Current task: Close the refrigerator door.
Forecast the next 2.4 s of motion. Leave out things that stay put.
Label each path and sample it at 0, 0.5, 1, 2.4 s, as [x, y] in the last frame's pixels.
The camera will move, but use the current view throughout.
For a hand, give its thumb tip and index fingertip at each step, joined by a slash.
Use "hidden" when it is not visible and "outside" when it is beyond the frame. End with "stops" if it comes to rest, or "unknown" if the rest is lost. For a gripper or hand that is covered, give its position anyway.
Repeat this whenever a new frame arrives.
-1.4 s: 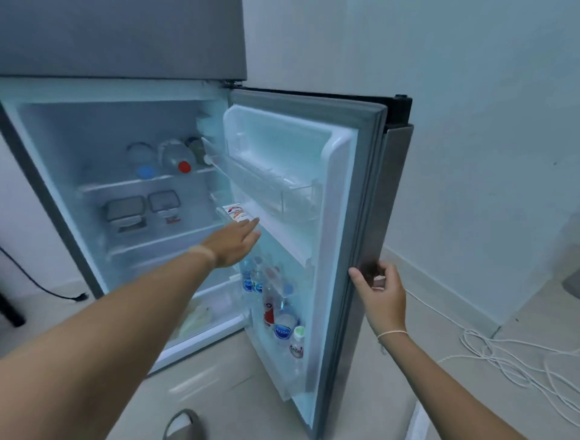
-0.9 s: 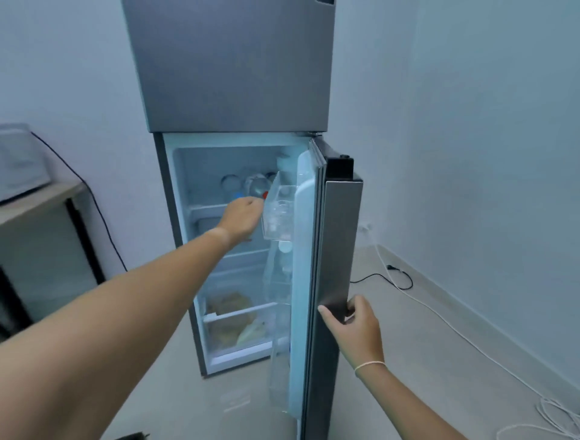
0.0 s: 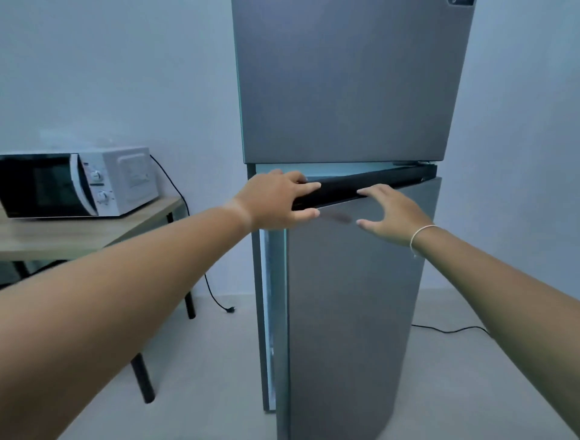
gray lower refrigerator door: [352, 299] [337, 279] [338, 267] [342, 268]
left hand: [321, 208]/[323, 178] [290, 201]/[286, 175] [284, 195]/[283, 170] [286, 207]/[281, 174]
right hand: [357, 220]/[357, 189] [329, 203]/[344, 185] [321, 198]/[338, 183] [327, 205]/[340, 173]

